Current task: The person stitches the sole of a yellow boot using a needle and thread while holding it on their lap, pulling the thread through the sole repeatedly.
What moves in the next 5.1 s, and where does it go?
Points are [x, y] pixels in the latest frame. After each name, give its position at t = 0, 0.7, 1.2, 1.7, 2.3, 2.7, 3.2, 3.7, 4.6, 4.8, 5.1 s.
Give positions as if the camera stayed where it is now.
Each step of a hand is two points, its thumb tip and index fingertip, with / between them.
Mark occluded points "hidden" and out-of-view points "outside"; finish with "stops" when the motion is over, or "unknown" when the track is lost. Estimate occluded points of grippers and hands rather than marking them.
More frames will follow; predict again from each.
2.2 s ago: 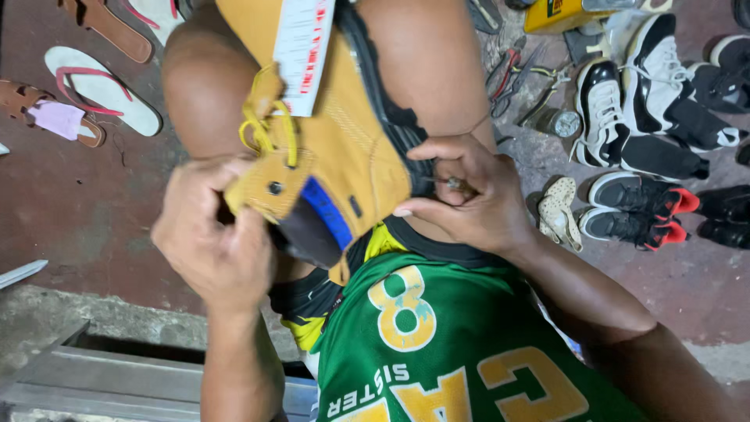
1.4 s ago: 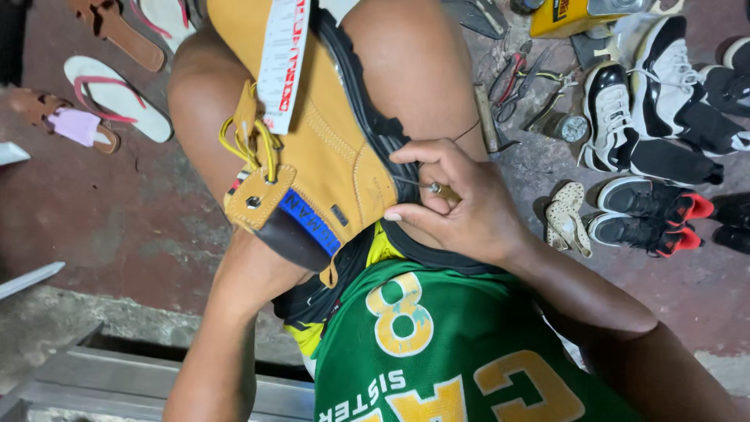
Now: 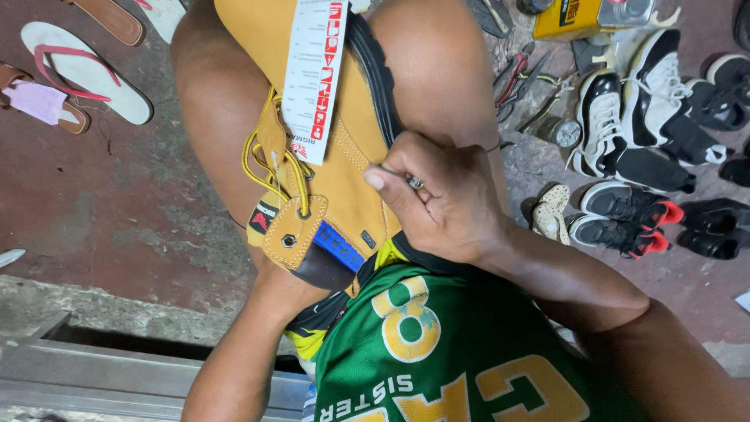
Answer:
yellow work boot: [328, 147] [333, 140] [329, 140] [339, 148] [338, 149] [338, 138] [330, 136] [338, 147] [348, 162] [341, 160] [348, 169]
wooden-handled stitching awl: [415, 182] [575, 210] [458, 209] [437, 202] [429, 209] [478, 230] [478, 230] hidden hidden hidden hidden
dark stitching thread: [492, 148] [472, 171] [471, 162] [475, 161] [471, 160] [469, 159] [468, 156] [410, 187] [254, 272] [294, 254] [352, 228]
left hand: [360, 242]/[357, 207] [355, 246]/[346, 199] [354, 244]/[344, 194] [359, 253]/[352, 204] [360, 258]/[347, 203] [350, 242]/[330, 188] [351, 237]/[334, 186] [362, 246]/[348, 201] [220, 291]/[218, 280] [328, 328]/[286, 283] [415, 270]/[400, 233]
right hand: [369, 173]/[396, 180] [545, 172]/[523, 159] [475, 216]/[457, 194] [479, 235]/[449, 196] [419, 229]/[434, 194] outside outside/[520, 403] [474, 333]/[477, 252] [451, 216]/[468, 210] [457, 234]/[444, 200] [435, 230]/[467, 216]

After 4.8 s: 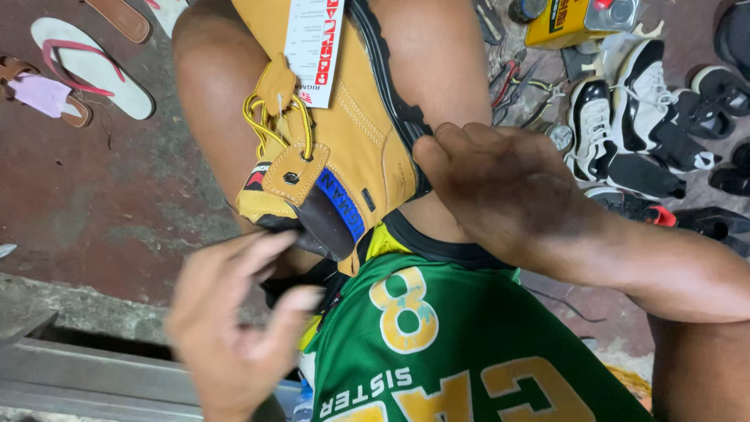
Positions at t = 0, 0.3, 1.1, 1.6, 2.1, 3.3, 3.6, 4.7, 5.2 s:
yellow work boot: [337, 117] [346, 127] [365, 101] [352, 96] [362, 103] [357, 104] [373, 111] [355, 110] [339, 117]
wooden-handled stitching awl: hidden hidden [466, 175] [440, 157] [461, 163] [432, 160] [435, 162] [444, 171] hidden
dark stitching thread: [288, 218] [347, 194] [490, 135] [490, 135] hidden hidden hidden hidden hidden
left hand: [320, 282]/[280, 235] [409, 228]/[394, 193] [381, 209]/[371, 178] [378, 197]/[367, 181] [381, 209]/[376, 189] [389, 193]/[367, 167] [393, 233]/[376, 192] [332, 217]/[316, 211] [338, 226]/[336, 183]
right hand: [450, 194]/[438, 157] [428, 190]/[460, 176] [483, 175]/[465, 156] [488, 218]/[459, 160] [488, 173]/[464, 156] [444, 174]/[451, 157] [444, 176]/[462, 164] [450, 185]/[463, 169] [456, 185]/[455, 167]

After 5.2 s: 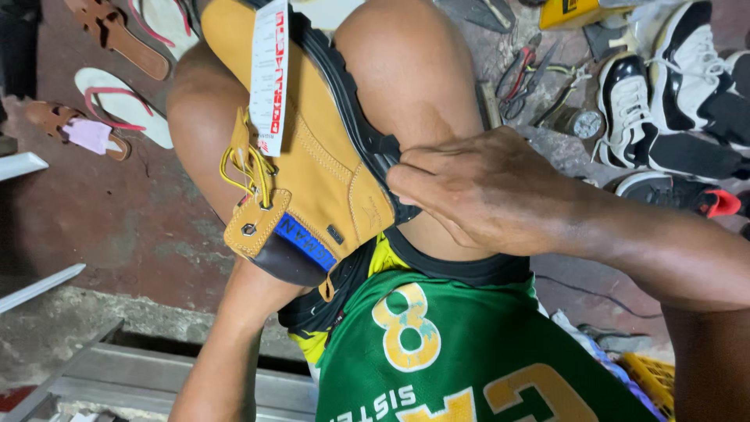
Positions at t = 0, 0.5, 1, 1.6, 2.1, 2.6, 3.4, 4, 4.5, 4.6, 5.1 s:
wooden-handled stitching awl: hidden hidden hidden hidden [453, 209] [522, 215] [504, 212] [490, 209] [436, 202] [431, 199] [431, 194]
dark stitching thread: hidden hidden hidden [443, 183] [457, 165] [444, 225] [451, 160] [450, 200] [473, 155] [471, 151] [247, 257]
left hand: [323, 244]/[316, 204] [334, 248]/[326, 202] [333, 240]/[320, 204] [238, 296]/[226, 279] [413, 207]/[412, 197] [416, 241]/[393, 164] [434, 240]/[364, 142] [301, 300]/[297, 290] [304, 244]/[294, 243] [269, 248]/[254, 273] [212, 275]/[210, 276]
right hand: [422, 203]/[417, 187] [422, 204]/[417, 191] [405, 212]/[432, 184] [472, 196]/[540, 176] [448, 238]/[463, 192] [474, 242]/[481, 231] [697, 117]/[702, 92] [469, 208]/[445, 175] [383, 231]/[400, 172] stops

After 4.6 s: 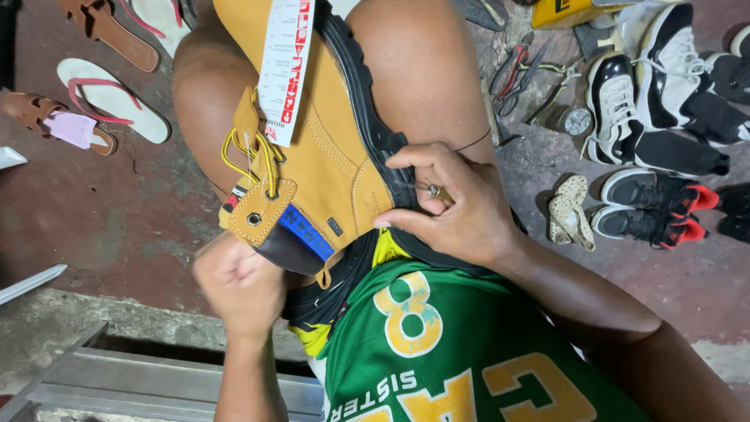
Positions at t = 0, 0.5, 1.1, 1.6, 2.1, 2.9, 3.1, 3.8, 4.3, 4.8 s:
yellow work boot: [316, 138] [313, 141] [305, 144] [313, 141] [301, 134] [315, 136] [316, 134] [314, 139] stops
wooden-handled stitching awl: [434, 190] [433, 184] [486, 197] [477, 179] [405, 159] [498, 107] [561, 172] [414, 175] [406, 164] [418, 174]
dark stitching thread: [471, 143] [245, 250] [437, 159] [442, 176] [382, 138] [442, 145] [456, 146] [461, 147] [479, 133] [367, 199]
left hand: [268, 241]/[252, 266] [209, 268]/[207, 269] [328, 244]/[315, 207] [335, 239]/[318, 197] [343, 233]/[334, 194] [341, 230]/[329, 188] [341, 230]/[330, 188] [340, 242]/[332, 196] [344, 248]/[333, 195] [346, 231]/[332, 185]
right hand: [382, 221]/[400, 163] [385, 218]/[399, 160] [454, 234]/[450, 122] [444, 195]/[461, 186] [363, 153]/[392, 166] [483, 87]/[460, 106] [510, 140]/[490, 125] [455, 207]/[427, 168] [437, 179]/[415, 160] [415, 186]/[410, 166]

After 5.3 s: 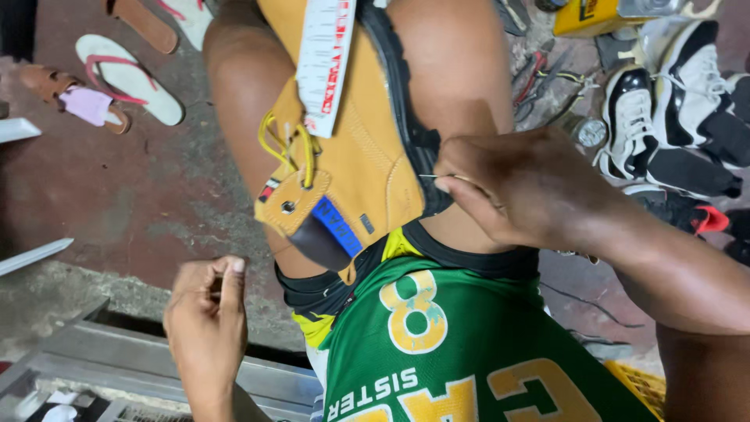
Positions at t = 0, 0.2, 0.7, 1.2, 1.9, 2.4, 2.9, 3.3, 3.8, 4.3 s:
yellow work boot: [346, 135] [333, 137] [348, 133] [351, 129] [358, 134] [346, 135] [350, 129] [342, 138] [354, 175] [351, 146]
wooden-handled stitching awl: [457, 179] [452, 174] [460, 173] [469, 172] [478, 174] [467, 179] [469, 177] [463, 187] [454, 201] [445, 216]
dark stitching thread: [270, 252] [274, 251] hidden hidden hidden [256, 216] [281, 249] [301, 275] hidden hidden
left hand: [232, 262]/[229, 258] [262, 262]/[256, 256] [335, 233]/[326, 221] [335, 232]/[328, 224] [307, 268]/[306, 261] [315, 240]/[316, 242] [313, 260]/[300, 258] [248, 283]/[271, 281] [321, 247]/[318, 246] [373, 226]/[350, 179]
right hand: [442, 186]/[461, 179] [440, 184]/[456, 172] [440, 176]/[456, 169] [447, 176]/[461, 171] [453, 182]/[463, 172] [446, 188]/[457, 181] [452, 190]/[462, 178] [381, 272]/[382, 208] [232, 190]/[236, 183] [437, 242]/[457, 205]

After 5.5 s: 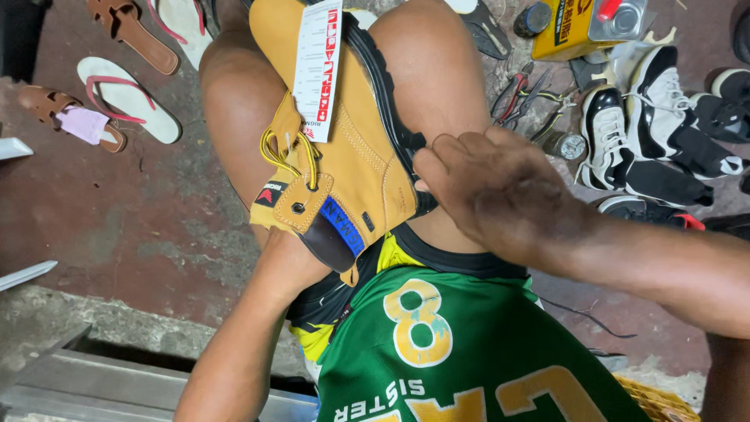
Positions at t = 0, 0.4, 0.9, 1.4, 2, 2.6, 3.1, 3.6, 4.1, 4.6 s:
wooden-handled stitching awl: hidden [460, 165] [517, 168] [475, 204] [497, 201] [469, 200] [446, 199] [459, 194] [446, 187] [451, 185]
dark stitching thread: hidden hidden [462, 171] [467, 161] [449, 220] [452, 217] [494, 138] [494, 151] [243, 253] [246, 232]
left hand: [358, 229]/[343, 190] [359, 233]/[344, 185] [294, 259]/[284, 248] [435, 192]/[435, 177] [453, 217]/[428, 126] [456, 220]/[414, 113] [450, 208]/[410, 122] [329, 243]/[322, 221] [205, 267]/[188, 301] [220, 243]/[213, 255]
right hand: [435, 189]/[442, 180] [435, 190]/[499, 171] [478, 182]/[532, 170] [458, 234]/[482, 185] [457, 220]/[464, 204] [522, 136]/[527, 121] [465, 194]/[458, 167] [418, 228]/[433, 164] [396, 218]/[418, 163] [405, 216]/[421, 163]

